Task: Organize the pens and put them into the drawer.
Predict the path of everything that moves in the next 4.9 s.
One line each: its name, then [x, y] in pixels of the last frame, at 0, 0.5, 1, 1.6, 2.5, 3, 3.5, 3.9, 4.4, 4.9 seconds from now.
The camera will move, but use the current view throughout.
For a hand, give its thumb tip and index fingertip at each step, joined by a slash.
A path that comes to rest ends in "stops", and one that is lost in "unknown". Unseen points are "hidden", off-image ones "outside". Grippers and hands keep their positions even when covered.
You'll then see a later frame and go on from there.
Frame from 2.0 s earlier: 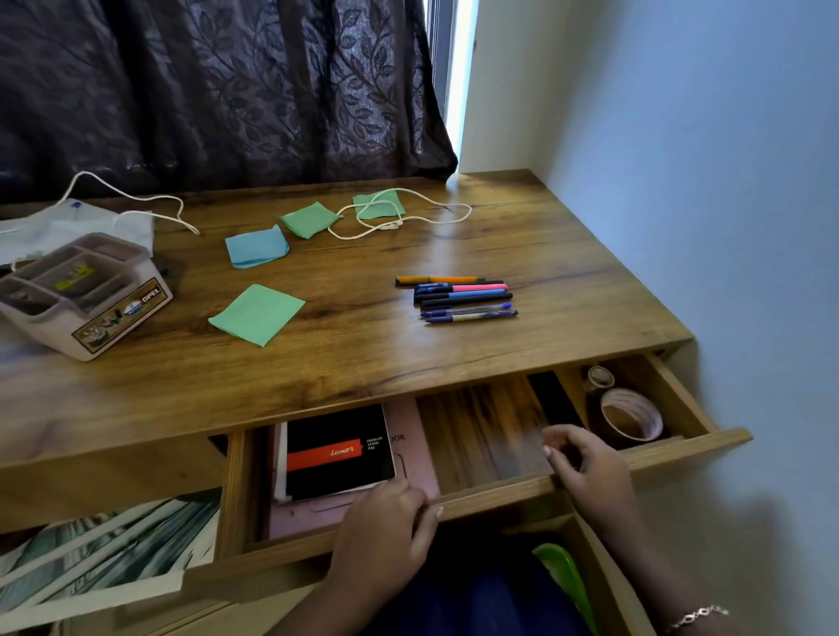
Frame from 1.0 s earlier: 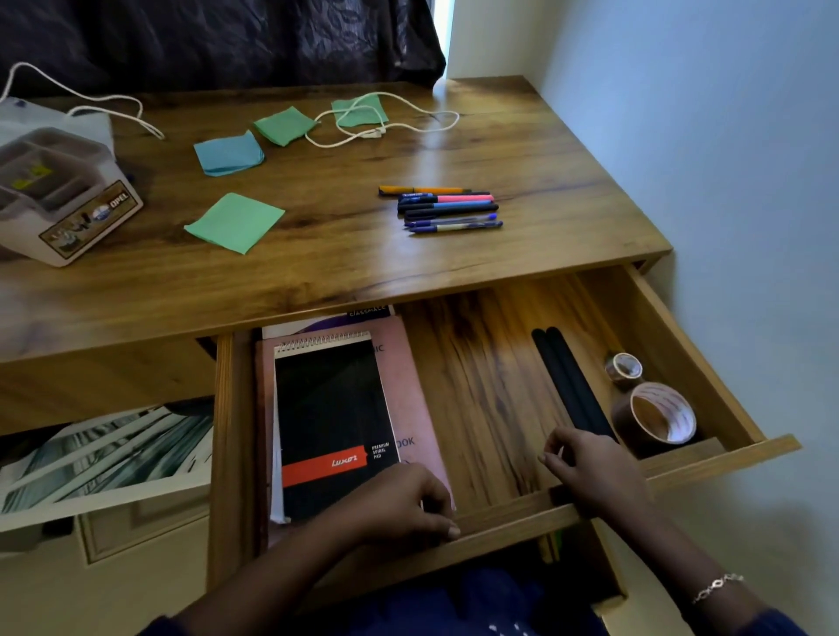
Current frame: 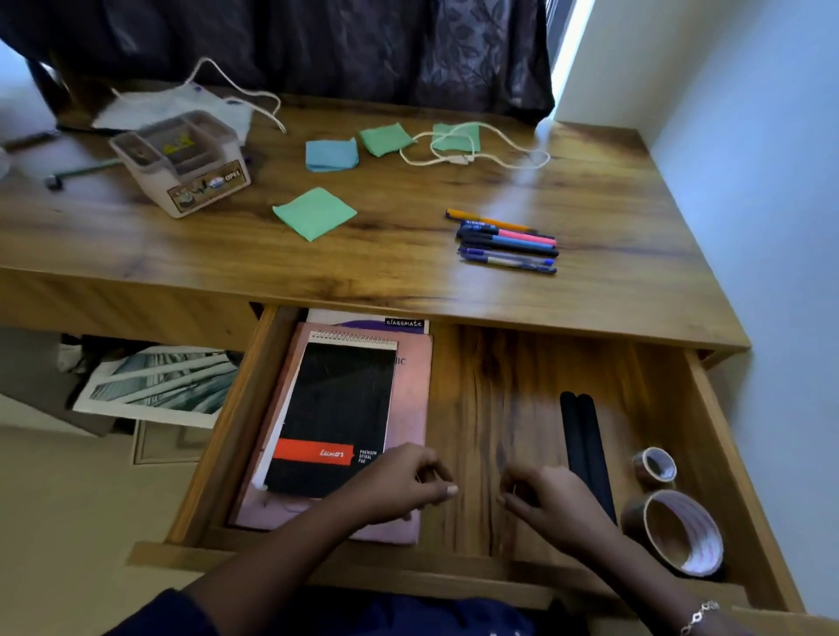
bunch of multicolored pens: [505, 243] [505, 243] [484, 229] [488, 237] [495, 214] [488, 230] [483, 241] [488, 395] [460, 469] [454, 478]
left hand: [457, 483]/[457, 475] [475, 270]/[458, 234] [484, 247]/[460, 213] [484, 250]/[447, 210] [483, 212]/[443, 180] [497, 242]/[499, 213] [504, 236]/[500, 221] [502, 380]/[498, 364] [474, 418]/[479, 401] [477, 427]/[477, 403]
right hand: [493, 494]/[491, 490] [509, 267]/[507, 225] [501, 249]/[501, 215] [500, 249]/[501, 236] [478, 223]/[475, 213] [468, 257]/[464, 236] [468, 259]/[459, 242] [472, 401]/[458, 382] [448, 467]/[439, 463] [451, 475]/[466, 476]

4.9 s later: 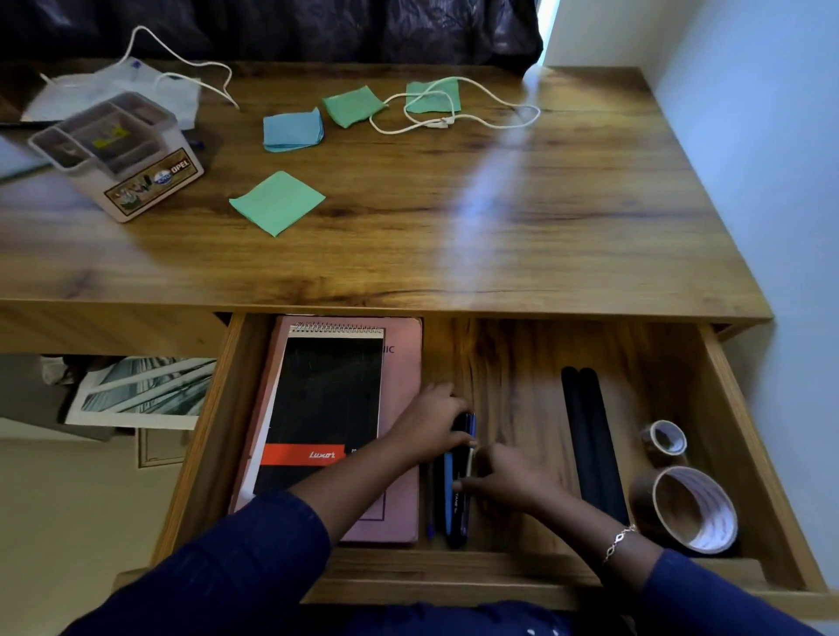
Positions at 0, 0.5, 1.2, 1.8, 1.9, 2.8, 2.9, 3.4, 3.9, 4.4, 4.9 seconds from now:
wooden desk drawer: [478, 452] [478, 452] [478, 452] [478, 452] [478, 452] [483, 457] [485, 457] [487, 415] [483, 363] [483, 339] [472, 340]
left hand: [474, 426]/[474, 399] [472, 461]/[472, 396] [453, 450]/[459, 396] [446, 497]/[470, 414] [447, 501]/[470, 416] [473, 506]/[450, 476] [469, 512]/[452, 477] [461, 431]/[455, 396] [470, 368]/[446, 296] [426, 302]/[441, 253] [443, 300]/[422, 246]
right hand: [449, 480]/[465, 479] [453, 487]/[465, 476] [503, 442]/[494, 422] [489, 457]/[492, 416] [489, 467]/[489, 423] [477, 530]/[475, 503] [483, 535]/[477, 500] [475, 459]/[469, 417] [437, 391]/[455, 303] [457, 334]/[457, 285] [434, 288]/[432, 259]

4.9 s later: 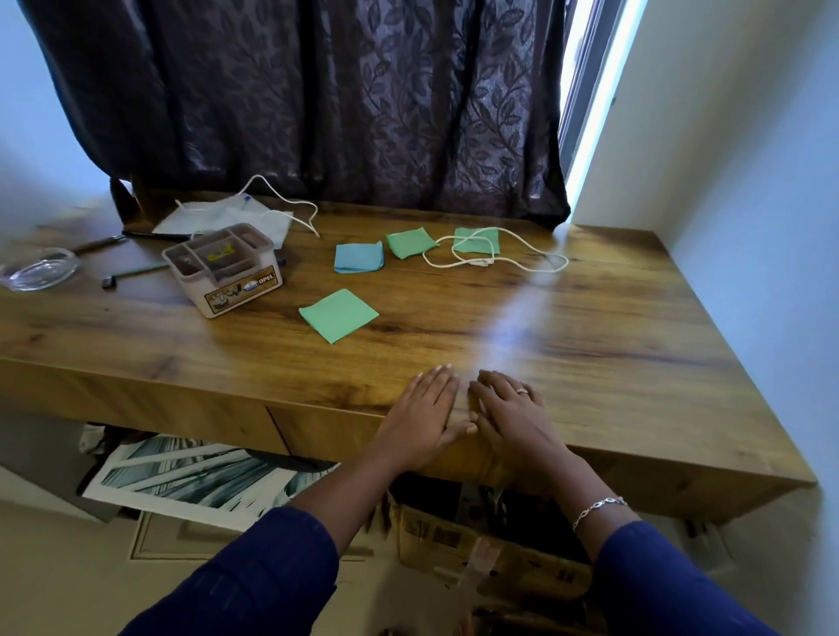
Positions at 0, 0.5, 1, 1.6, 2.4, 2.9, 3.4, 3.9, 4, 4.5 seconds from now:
clear pen with blue cap: hidden hidden hidden hidden [227, 242] [168, 201] [128, 239] [123, 245] [119, 245] [86, 198]
teal pen: [139, 270] [139, 270] [139, 270] [139, 270] [139, 270] [139, 270] [139, 270] [130, 246] [128, 238] [76, 187]
black marker: [157, 236] [157, 236] [157, 236] [157, 236] [157, 236] [157, 236] [157, 236] [151, 237] [151, 237] [173, 252]
left hand: [477, 420]/[460, 367] [396, 349]/[379, 306] [313, 282]/[298, 238] [249, 214]/[238, 197] [163, 211]/[176, 216] [175, 204]/[168, 184] [115, 247]/[126, 241] [127, 231]/[144, 226] [124, 225]/[138, 226] [96, 212]/[97, 206]
right hand: [470, 408]/[468, 379] [384, 341]/[402, 309] [320, 288]/[323, 255] [285, 246]/[279, 242] [255, 233]/[256, 236] [173, 197]/[175, 193] [156, 250]/[160, 245] [131, 230]/[127, 228] [134, 225]/[130, 221] [154, 229]/[159, 230]

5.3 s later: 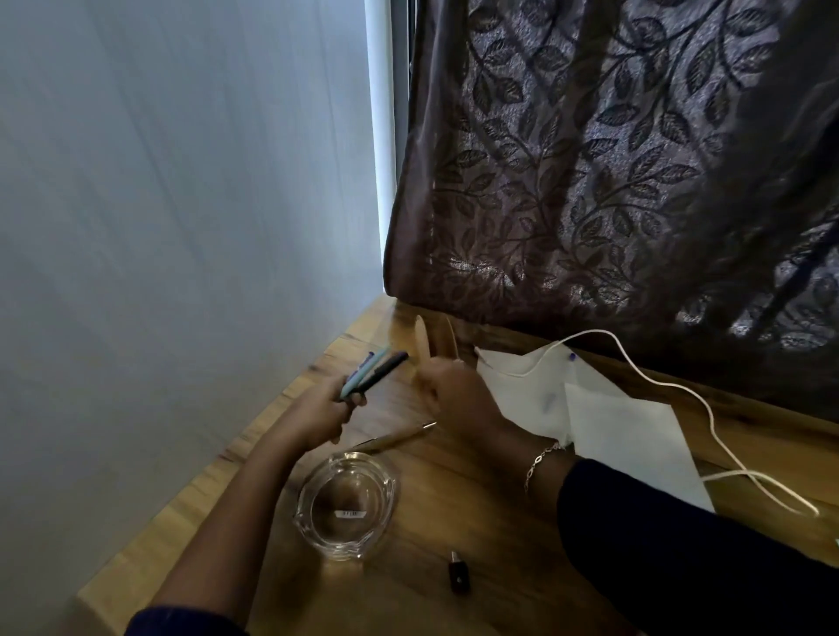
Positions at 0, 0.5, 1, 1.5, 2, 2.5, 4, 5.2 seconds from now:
clear pen with blue cap: [349, 389] [416, 402] [477, 414] [488, 419] [492, 427] [493, 423] outside outside
teal pen: [357, 376] [409, 375] [500, 364] [490, 375] [495, 377] [490, 373] outside outside
black marker: [374, 378] [413, 382] [504, 367] [497, 378] [501, 380] [495, 379] outside outside
brown pen with silver tip: [391, 438] [422, 414] [504, 397] [508, 394] [511, 397] [509, 392] outside hidden
clear pen with blue cap: hidden hidden hidden hidden hidden [631, 333] outside outside
left hand: [348, 397]/[364, 400] [425, 413]/[417, 397] [505, 389]/[504, 393] [512, 386]/[511, 387] [512, 390]/[520, 391] [515, 387]/[519, 392] outside unknown
right hand: [425, 381]/[419, 385] [432, 399]/[427, 394] [581, 337]/[570, 334] [579, 374]/[565, 368] [594, 345]/[581, 344] [671, 310]/[657, 309] outside outside

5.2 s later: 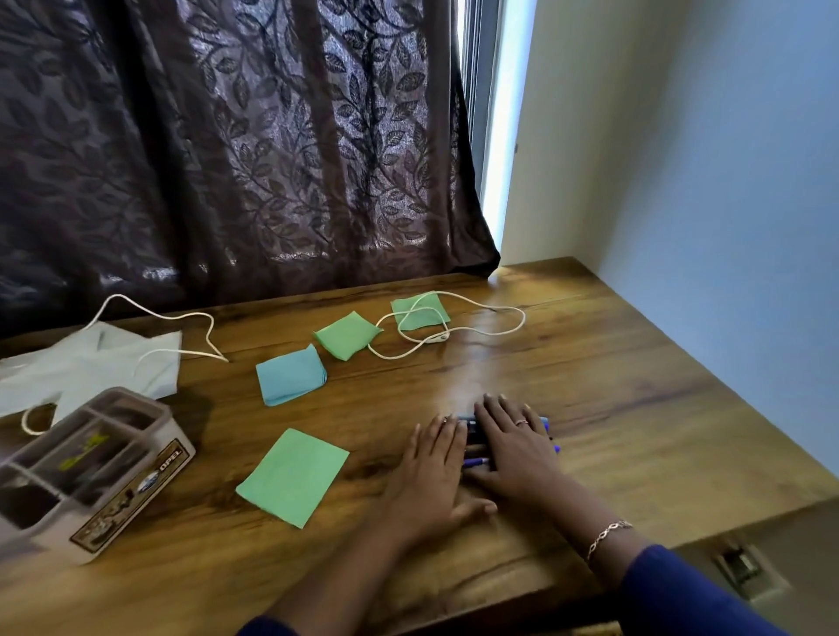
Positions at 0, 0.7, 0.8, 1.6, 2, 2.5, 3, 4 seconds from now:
wooden desk drawer: hidden hidden hidden [520, 614] [519, 611] outside outside outside
clear pen with blue cap: [505, 456] [513, 473] stops
left hand: [498, 503]/[465, 415] [530, 482]/[502, 433] [551, 508]/[547, 473] outside outside outside outside outside
right hand: [465, 466]/[475, 394] [592, 441]/[574, 448] [631, 473]/[609, 483] [625, 573]/[578, 567] [632, 577]/[584, 585] outside outside outside

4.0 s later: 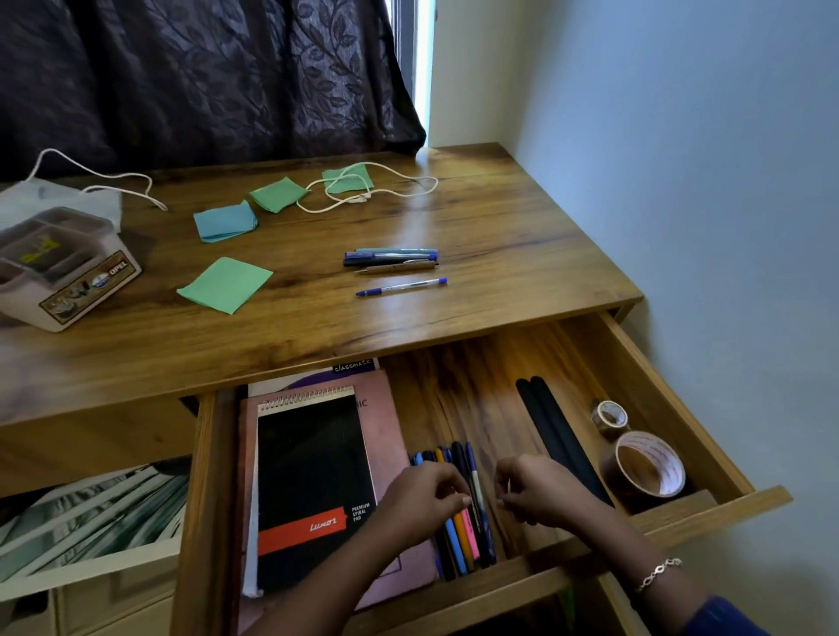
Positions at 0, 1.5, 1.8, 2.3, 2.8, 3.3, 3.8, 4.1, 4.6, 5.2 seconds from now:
clear pen with blue cap: [401, 286] hidden hidden [375, 258] [365, 277] [410, 324] [510, 474] [510, 495] [496, 508] [488, 500]
teal pen: [393, 250] hidden hidden [376, 262] [372, 283] [417, 328] [516, 474] [515, 496] [501, 504] [497, 498]
black marker: [388, 261] [379, 260] [383, 267] [379, 256] [383, 265] [426, 318] [525, 462] [522, 483] [510, 496] [507, 491]
brown pen with silver tip: [397, 266] [381, 267] [389, 276] [387, 255] [392, 275] [441, 327] [537, 467] [528, 482] [520, 494] [520, 490]
clear pen with blue cap: [391, 256] hidden hidden [378, 253] [375, 277] [421, 325] [520, 470] [519, 490] [505, 502] [501, 496]
left hand: [471, 488]/[474, 481] [370, 284]/[363, 272] [374, 282]/[353, 256] [390, 257]/[381, 227] [390, 257]/[399, 246] [431, 287]/[437, 266] [496, 406]/[500, 379] [497, 431]/[510, 412] [484, 445]/[505, 425] [459, 488]/[459, 418]
right hand: [493, 494]/[492, 494] [399, 262]/[396, 258] [399, 268]/[397, 262] [367, 278]/[355, 260] [371, 293]/[355, 271] [414, 342]/[400, 335] [511, 479]/[501, 471] [506, 492]/[502, 484] [499, 480]/[513, 487] [513, 503]/[522, 482]

